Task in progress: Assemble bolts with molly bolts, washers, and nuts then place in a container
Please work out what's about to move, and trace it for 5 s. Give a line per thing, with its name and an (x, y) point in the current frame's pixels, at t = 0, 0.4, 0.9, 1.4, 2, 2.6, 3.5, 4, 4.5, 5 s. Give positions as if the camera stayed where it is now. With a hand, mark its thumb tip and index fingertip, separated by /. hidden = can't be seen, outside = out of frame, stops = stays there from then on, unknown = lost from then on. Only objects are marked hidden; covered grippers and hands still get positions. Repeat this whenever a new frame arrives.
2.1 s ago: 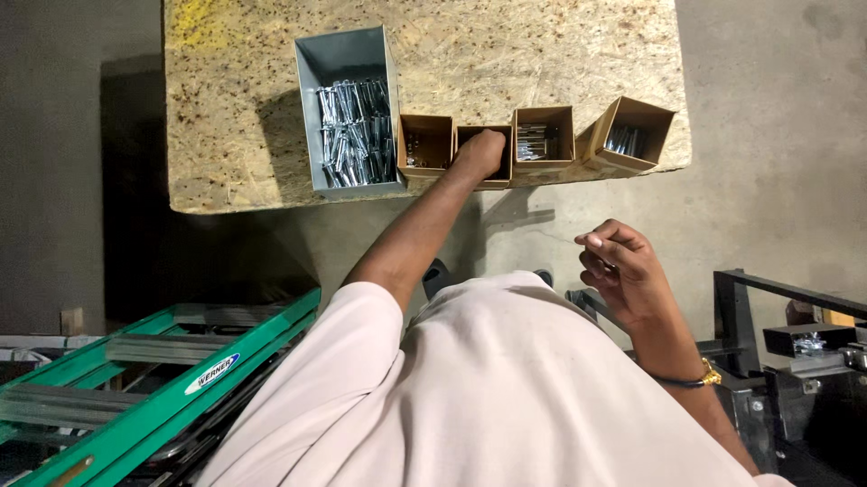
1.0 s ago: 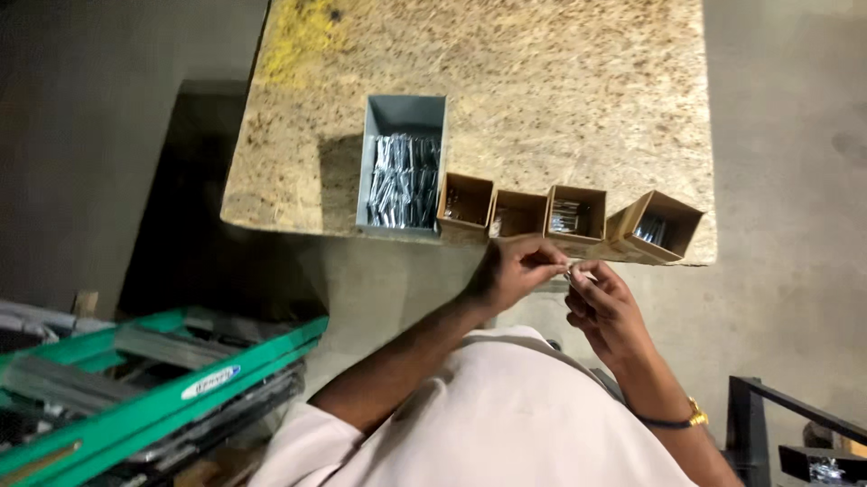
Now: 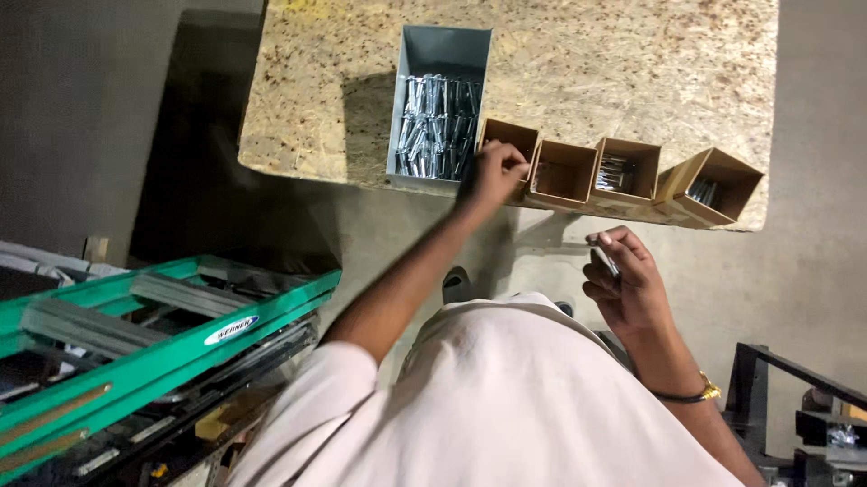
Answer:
silver bolt with molly sleeve: (604, 258) (651, 287) (652, 289) (593, 270) (508, 283) (520, 308) (543, 397) (519, 384) (507, 378) (539, 351)
flat metal washer: (593, 243) (642, 273) (643, 274) (587, 265) (551, 282) (511, 301) (537, 395) (511, 382) (487, 372) (500, 346)
small hex nut: hidden hidden hidden (541, 188) (491, 280) (494, 310) (530, 410) (504, 385) (479, 377) (494, 351)
left hand: (526, 168)/(522, 165) (505, 147)/(503, 155) (509, 144)/(501, 151) (540, 190)/(543, 181) (488, 286)/(491, 272) (494, 321)/(493, 296) (530, 419)/(522, 400) (509, 386)/(497, 365) (480, 392)/(473, 359) (496, 364)/(485, 343)
right hand: (600, 239)/(596, 241) (647, 266)/(642, 266) (650, 270)/(643, 269) (591, 262)/(591, 257) (507, 280)/(509, 270) (516, 302)/(521, 292) (543, 404)/(545, 389) (512, 389)/(523, 381) (518, 380)/(512, 384) (534, 352)/(528, 344)

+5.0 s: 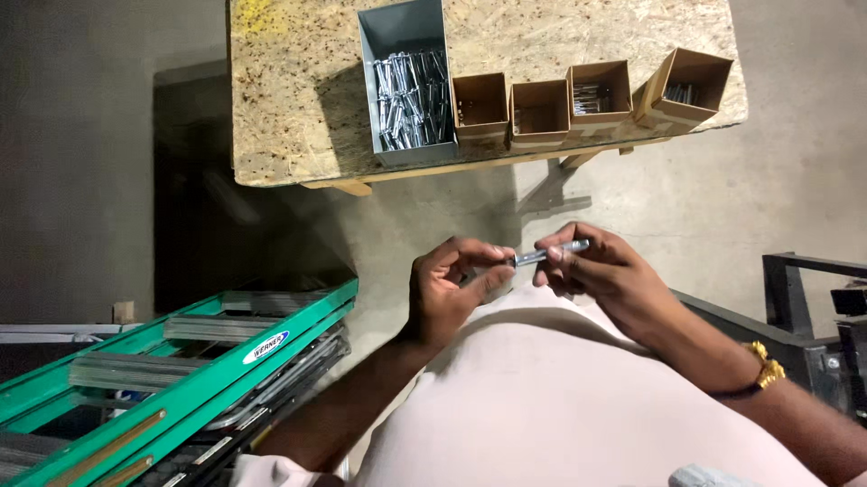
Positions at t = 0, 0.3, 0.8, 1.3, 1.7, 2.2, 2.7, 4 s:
silver bolt with molly sleeve: (553, 252) (566, 228) (572, 216) (583, 203) (580, 210) (565, 223) (563, 237) (521, 231)
flat metal washer: (516, 260) (528, 231) (538, 221) (551, 207) (545, 215) (529, 224) (529, 241) (496, 232)
small hex nut: (511, 261) (523, 231) (536, 219) (545, 207) (542, 215) (524, 225) (524, 242) (490, 231)
left hand: (515, 271)/(501, 256) (526, 236)/(507, 220) (549, 230)/(529, 209) (554, 217)/(536, 187) (541, 216)/(535, 199) (519, 228)/(519, 236) (522, 237)/(522, 260) (487, 228)/(493, 237)
right hand: (548, 255)/(542, 252) (562, 228)/(553, 224) (576, 210)/(567, 210) (589, 200)/(582, 196) (582, 207)/(575, 203) (561, 229)/(559, 222) (559, 233)/(558, 239) (539, 220)/(552, 266)

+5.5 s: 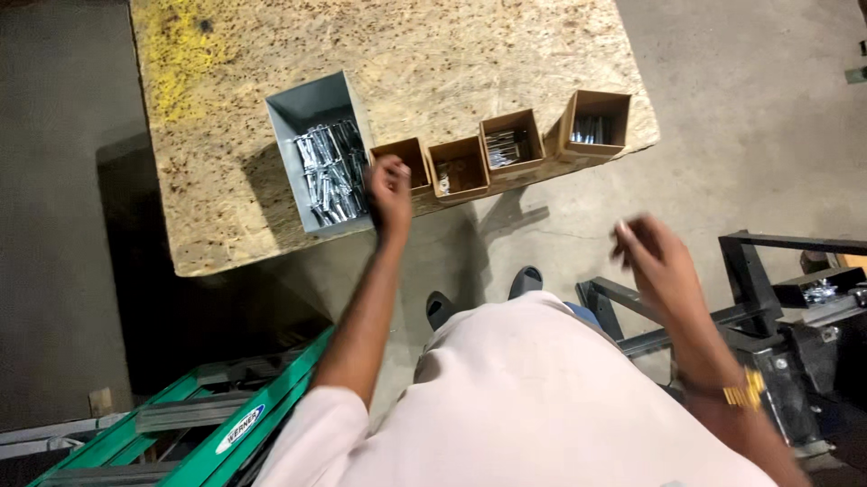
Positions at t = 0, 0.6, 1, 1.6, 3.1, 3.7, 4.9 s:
silver threaded bolt: hidden hidden hidden (674, 203) (546, 219) (530, 252) (620, 242)
silver molly sleeve: hidden hidden hidden hidden (508, 220) (518, 252) (616, 240)
left hand: (404, 169)/(402, 166) (459, 250)/(457, 241) (462, 251)/(459, 242) (511, 145)/(513, 143) (501, 228)/(485, 216) (520, 261)/(512, 252) (468, 168)/(468, 163)
right hand: (615, 227)/(610, 237) (585, 129)/(593, 127) (586, 133)/(595, 121) (684, 195)/(674, 196) (547, 213)/(563, 211) (528, 243)/(517, 242) (626, 238)/(626, 245)

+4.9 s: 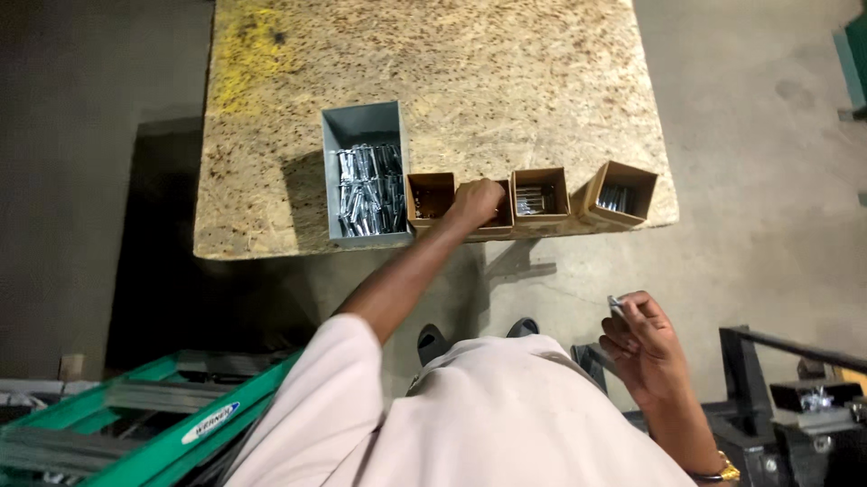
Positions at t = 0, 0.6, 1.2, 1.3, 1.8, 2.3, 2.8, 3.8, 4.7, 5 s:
silver threaded bolt: (619, 308) (506, 284) (521, 303) (534, 308) (606, 346) (639, 347) (523, 317) (435, 337) (431, 338) (441, 334)
silver molly sleeve: (616, 306) (506, 285) hidden hidden hidden hidden (525, 315) (436, 338) (433, 340) (435, 333)
flat metal washer: hidden (491, 281) (520, 299) (533, 305) (606, 346) (639, 347) (518, 318) (430, 336) (424, 337) (415, 326)
small hex nut: hidden hidden hidden hidden hidden hidden (475, 318) (389, 349) (368, 358) (373, 345)
left hand: (486, 211)/(488, 207) (483, 293)/(483, 286) (492, 347)/(496, 324) (486, 331)/(489, 312) (435, 196)/(432, 201) (429, 193)/(430, 198) (480, 331)/(479, 311) (389, 360)/(386, 353) (375, 371)/(369, 350) (372, 352)/(371, 345)
right hand: (626, 305)/(625, 312) (515, 283)/(503, 274) (535, 298)/(516, 292) (549, 310)/(525, 294) (624, 348)/(601, 343) (651, 348)/(641, 350) (533, 314)/(527, 314) (436, 335)/(435, 338) (434, 336)/(436, 340) (431, 341)/(436, 331)

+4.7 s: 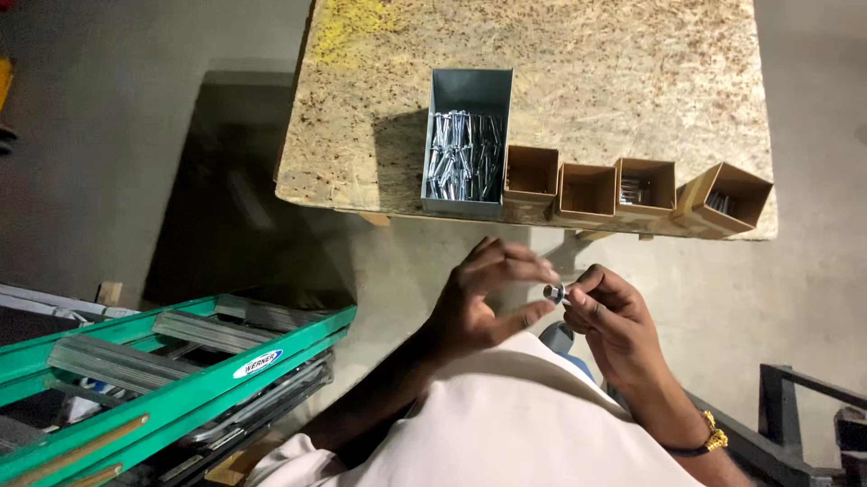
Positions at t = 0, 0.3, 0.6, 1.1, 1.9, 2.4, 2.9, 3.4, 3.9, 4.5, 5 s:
silver threaded bolt: (568, 296) (582, 293) (586, 295) (628, 294) (669, 288) (643, 288) (598, 282) (562, 295) (523, 299) (499, 277) (449, 152)
silver molly sleeve: (569, 298) (575, 290) (580, 294) (621, 295) (650, 289) (637, 287) (586, 279) (558, 294) (519, 299) (496, 274) (449, 152)
flat metal washer: (559, 294) (552, 282) (563, 292) (599, 297) (627, 289) (613, 282) (562, 275) (534, 286) (497, 295) (478, 257) hidden
small hex nut: (550, 292) (547, 282) (564, 295) (602, 301) (615, 289) (613, 282) (560, 275) (531, 285) (491, 294) (474, 254) hidden
left hand: (553, 307)/(556, 283) (543, 290)/(547, 282) (568, 305)/(565, 300) (605, 307)/(602, 304) (620, 279)/(616, 305) (616, 279)/(612, 289) (560, 276)/(560, 270) (527, 287)/(530, 287) (487, 296)/(494, 297) (487, 270)/(486, 250) (454, 157)/(452, 147)
right hand: (573, 293)/(572, 299) (571, 297)/(574, 289) (592, 279)/(596, 300) (639, 278)/(622, 302) (675, 284)/(665, 291) (655, 269)/(651, 317) (607, 285)/(596, 301) (587, 289)/(575, 331) (541, 299)/(535, 316) (518, 288)/(509, 310) (582, 281)/(568, 289)

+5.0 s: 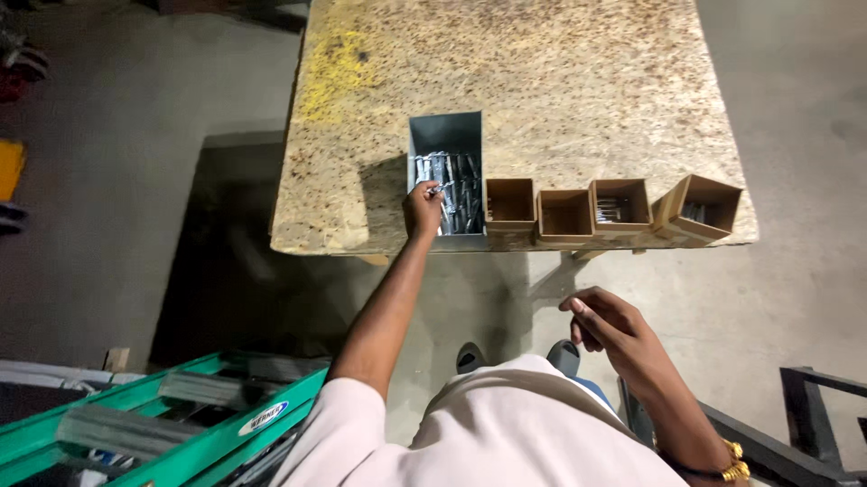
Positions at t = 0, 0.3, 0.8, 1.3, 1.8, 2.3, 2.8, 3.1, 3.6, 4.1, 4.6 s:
silver threaded bolt: (436, 189) (457, 203) hidden hidden hidden hidden hidden hidden hidden hidden hidden
silver molly sleeve: (436, 189) (457, 203) hidden hidden hidden hidden hidden hidden hidden hidden hidden
silver threaded bolt: hidden hidden hidden hidden hidden hidden hidden hidden (766, 251) (836, 309) (776, 280)
left hand: (442, 193)/(439, 184) (465, 210)/(459, 196) (473, 217)/(467, 199) (570, 267)/(574, 255) (580, 295)/(580, 280) (584, 300)/(585, 288) (587, 295)/(587, 284) (586, 287)/(585, 279) (614, 228)/(614, 223) (625, 208)/(622, 206) (680, 207)/(668, 189)
right hand: (571, 300)/(559, 309) (625, 301)/(607, 314) (699, 245)/(693, 256) (674, 205)/(679, 205) (674, 212)/(681, 216) (678, 215)/(682, 215) (681, 201)/(693, 204) (692, 182)/(699, 199) (785, 242)/(787, 232) (850, 309)/(843, 297) (772, 265)/(772, 262)

